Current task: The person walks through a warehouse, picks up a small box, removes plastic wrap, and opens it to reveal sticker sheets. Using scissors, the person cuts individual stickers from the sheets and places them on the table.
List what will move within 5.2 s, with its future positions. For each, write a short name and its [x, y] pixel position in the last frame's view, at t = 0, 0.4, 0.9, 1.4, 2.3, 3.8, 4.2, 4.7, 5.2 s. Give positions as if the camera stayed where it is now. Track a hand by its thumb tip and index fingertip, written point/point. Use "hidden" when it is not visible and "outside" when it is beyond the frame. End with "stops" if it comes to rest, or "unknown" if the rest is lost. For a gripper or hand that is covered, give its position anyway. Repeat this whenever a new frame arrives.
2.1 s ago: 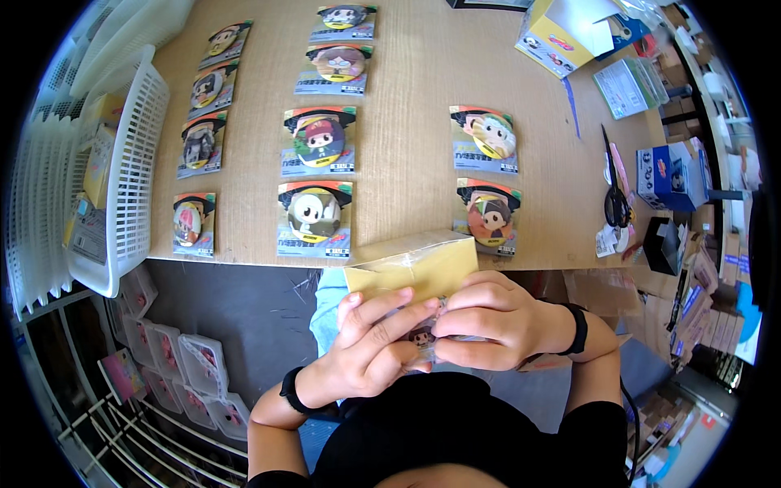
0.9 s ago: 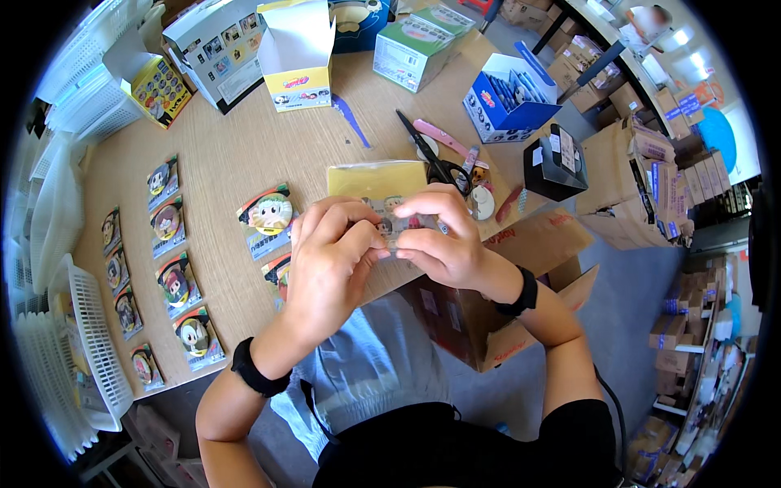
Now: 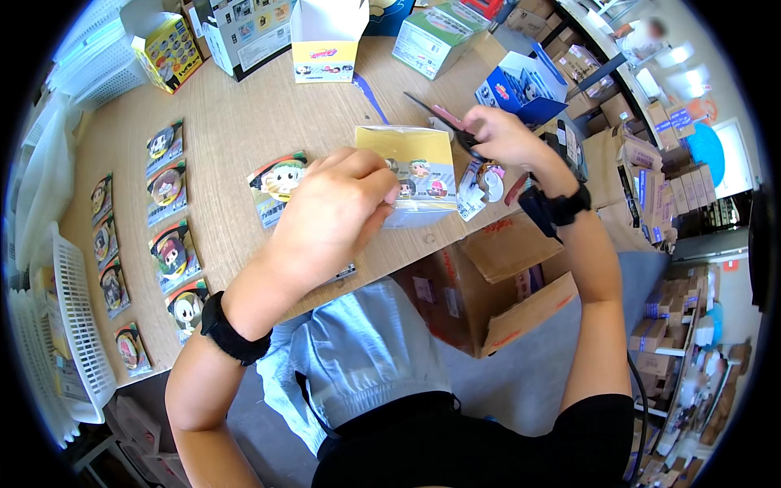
black scissors: [458, 131] [549, 209] [468, 216] [458, 207] [453, 208] [451, 130] [421, 123] stops
left hand: [376, 211]/[386, 197] [353, 207]/[378, 160] [342, 195]/[376, 151] [355, 196]/[389, 157] [334, 177]/[381, 156] [389, 208]/[394, 195] [386, 201]/[385, 195] [390, 198]/[388, 195] [402, 202]/[400, 194]
right hand: [477, 151]/[465, 122] [537, 235]/[549, 166] [503, 236]/[489, 196] [492, 224]/[477, 189] [488, 222]/[472, 191] [461, 159]/[473, 131] [443, 166]/[459, 152] [415, 202]/[422, 196] [426, 209]/[432, 203]

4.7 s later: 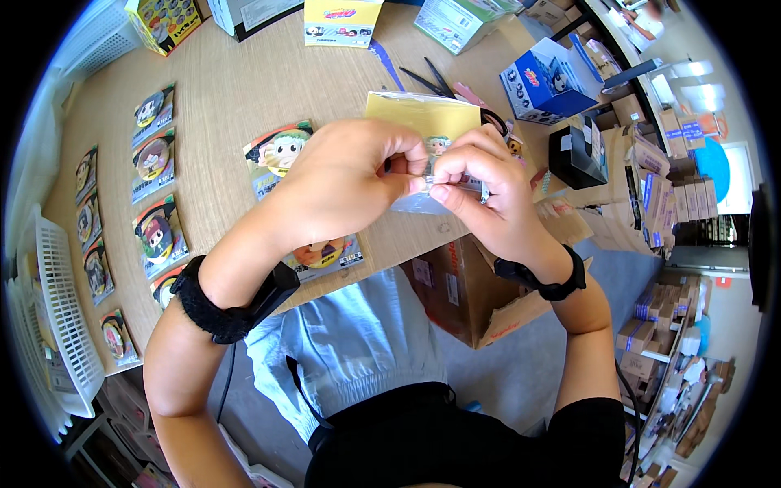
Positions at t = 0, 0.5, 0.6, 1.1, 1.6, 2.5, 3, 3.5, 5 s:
yellow and grey cartoon display box: [425, 149] [433, 150] [435, 151] [436, 146] [435, 147] [437, 150] [432, 144] [411, 182] [432, 161]
clear plastic wrap: [428, 159] [438, 164] [441, 165] [448, 158] [447, 161] [448, 168] [441, 159] [411, 182] [436, 161]
left hand: [407, 182]/[406, 179] [421, 187]/[421, 178] [422, 187]/[422, 178] [425, 187]/[428, 176] [421, 183]/[427, 171] [424, 184]/[431, 174] [401, 197]/[432, 196] [402, 134]/[402, 131] [419, 220]/[442, 169]
right hand: [436, 189]/[445, 184] [446, 198]/[455, 191] [448, 199]/[457, 193] [448, 209]/[458, 204] [445, 207]/[455, 202] [456, 218]/[459, 216] [462, 199]/[469, 200] [428, 169]/[424, 136] [448, 214]/[468, 192]

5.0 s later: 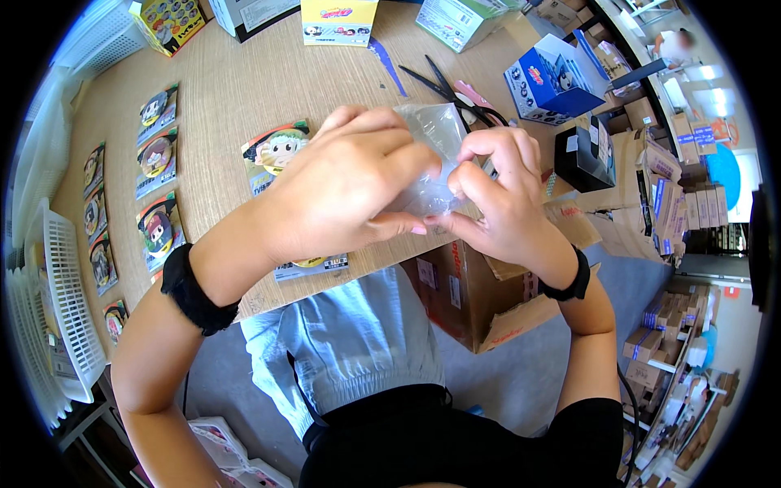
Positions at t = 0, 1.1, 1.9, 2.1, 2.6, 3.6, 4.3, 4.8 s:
clear plastic wrap: [430, 161] [432, 145] [431, 151] [430, 149] stops
left hand: [410, 222]/[433, 169] [431, 201]/[435, 197] [438, 192]/[433, 184] [436, 193]/[431, 183] [443, 200]/[438, 186] [436, 189]/[432, 184] [436, 192]/[438, 189] [435, 197]/[436, 197]
right hand: [443, 216]/[463, 193] [437, 207]/[469, 205] [452, 201]/[456, 197] [451, 201]/[450, 196] [454, 199]/[467, 196] [456, 192]/[461, 192] [448, 207]/[461, 199] [448, 214]/[461, 210]

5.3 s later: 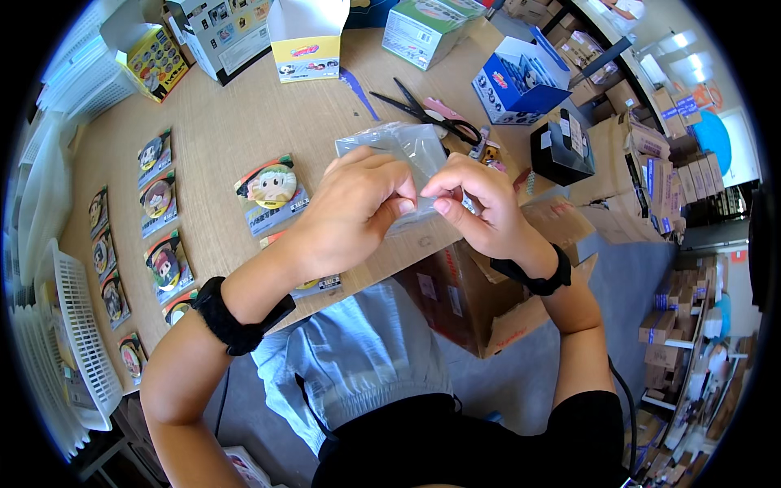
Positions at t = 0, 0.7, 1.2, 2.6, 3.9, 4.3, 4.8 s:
yellow and grey cartoon display box: [397, 173] [393, 174] [400, 195] [375, 424] [347, 467] [345, 453] [310, 388]
clear plastic wrap: [403, 168] [401, 171] [402, 191] [369, 405] [368, 474] [367, 468] [369, 397]
left hand: [406, 202]/[401, 203] [387, 228]/[393, 209] [392, 216]/[380, 199] [314, 383]/[331, 377] [319, 484]/[356, 398] [323, 480]/[348, 383] [287, 449]/[269, 331]
right hand: [436, 202]/[435, 199] [441, 223]/[436, 217] [435, 231]/[448, 201] [391, 355]/[431, 356] [363, 458]/[372, 442] [348, 446]/[370, 426] [385, 424]/[412, 366]

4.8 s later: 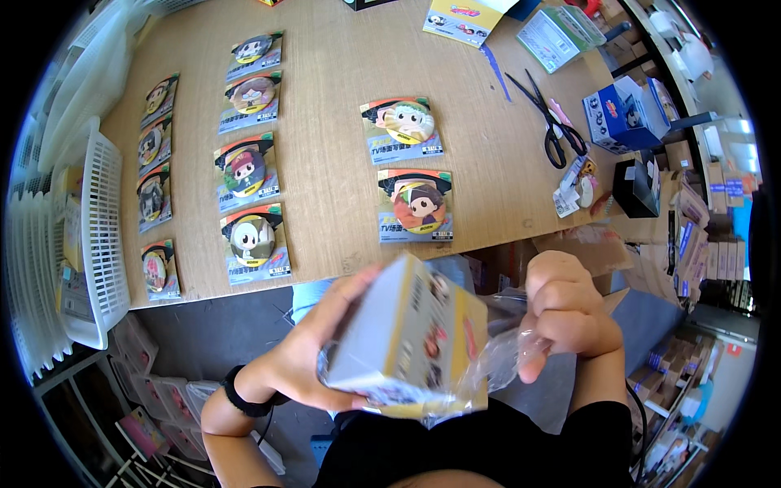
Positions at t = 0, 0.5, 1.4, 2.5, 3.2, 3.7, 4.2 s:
yellow and grey cartoon display box: [409, 339] [309, 284] [429, 310] [429, 153] [399, 205] [356, 181] [220, 223]
clear plastic wrap: [491, 354] [432, 334] [450, 248] [465, 136] [489, 122] [431, 46] outside
left hand: [360, 406]/[369, 269] [267, 373]/[280, 289] [384, 371]/[322, 209] [443, 257]/[298, 89] [265, 238]/[337, 157] [217, 186]/[303, 136] [145, 261]/[183, 206]
right hand: [503, 382]/[539, 328] [463, 370]/[497, 356] [472, 326]/[453, 215] [497, 198]/[565, 105] [546, 126]/[544, 95] [500, 27]/[497, 12] outside

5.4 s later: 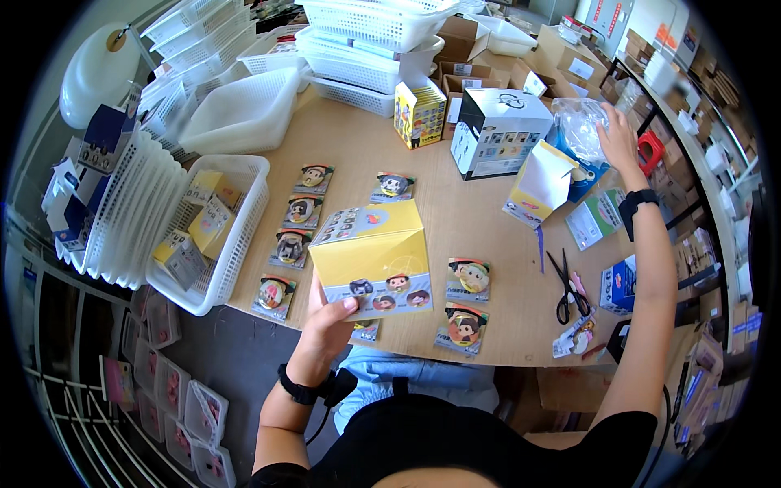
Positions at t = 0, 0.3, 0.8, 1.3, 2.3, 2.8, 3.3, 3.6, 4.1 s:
yellow and grey cartoon display box: [373, 261] [381, 261] [418, 267] [423, 268] [536, 322] [549, 325] [542, 326] [537, 322] [546, 320]
clear plastic wrap: [582, 124] [585, 122] [584, 126] [589, 104] [584, 131] stops
left hand: [351, 305]/[347, 251] [380, 315]/[317, 231] [407, 323]/[344, 228] [409, 318]/[354, 226] [493, 347]/[501, 281] [525, 361]/[536, 293] [514, 356]/[522, 303] [516, 345]/[518, 303] [519, 339]/[528, 305]
right hand: [599, 122]/[604, 102] [609, 123]/[614, 102] [608, 140]/[612, 120] [617, 149]/[625, 128] [520, 350]/[547, 283] [540, 338]/[550, 296] [537, 340]/[533, 299] [531, 342]/[530, 295] [526, 343]/[511, 300]

